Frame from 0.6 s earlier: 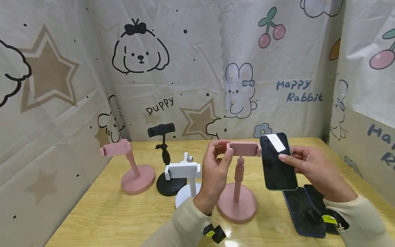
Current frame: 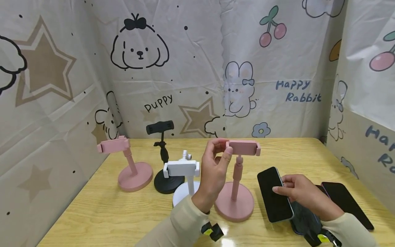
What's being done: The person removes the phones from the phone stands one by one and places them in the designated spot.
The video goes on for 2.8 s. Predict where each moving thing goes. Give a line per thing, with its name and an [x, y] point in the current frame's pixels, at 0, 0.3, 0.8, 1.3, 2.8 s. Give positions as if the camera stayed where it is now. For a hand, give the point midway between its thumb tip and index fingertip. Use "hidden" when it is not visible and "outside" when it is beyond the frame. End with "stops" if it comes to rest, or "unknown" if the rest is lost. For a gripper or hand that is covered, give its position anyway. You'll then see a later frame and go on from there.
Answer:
black smartphone with pale edges: [275, 194] [274, 203] [272, 207] [274, 208] [273, 212]
right hand: [267, 185] [265, 184] [262, 185] [264, 188] [257, 202]

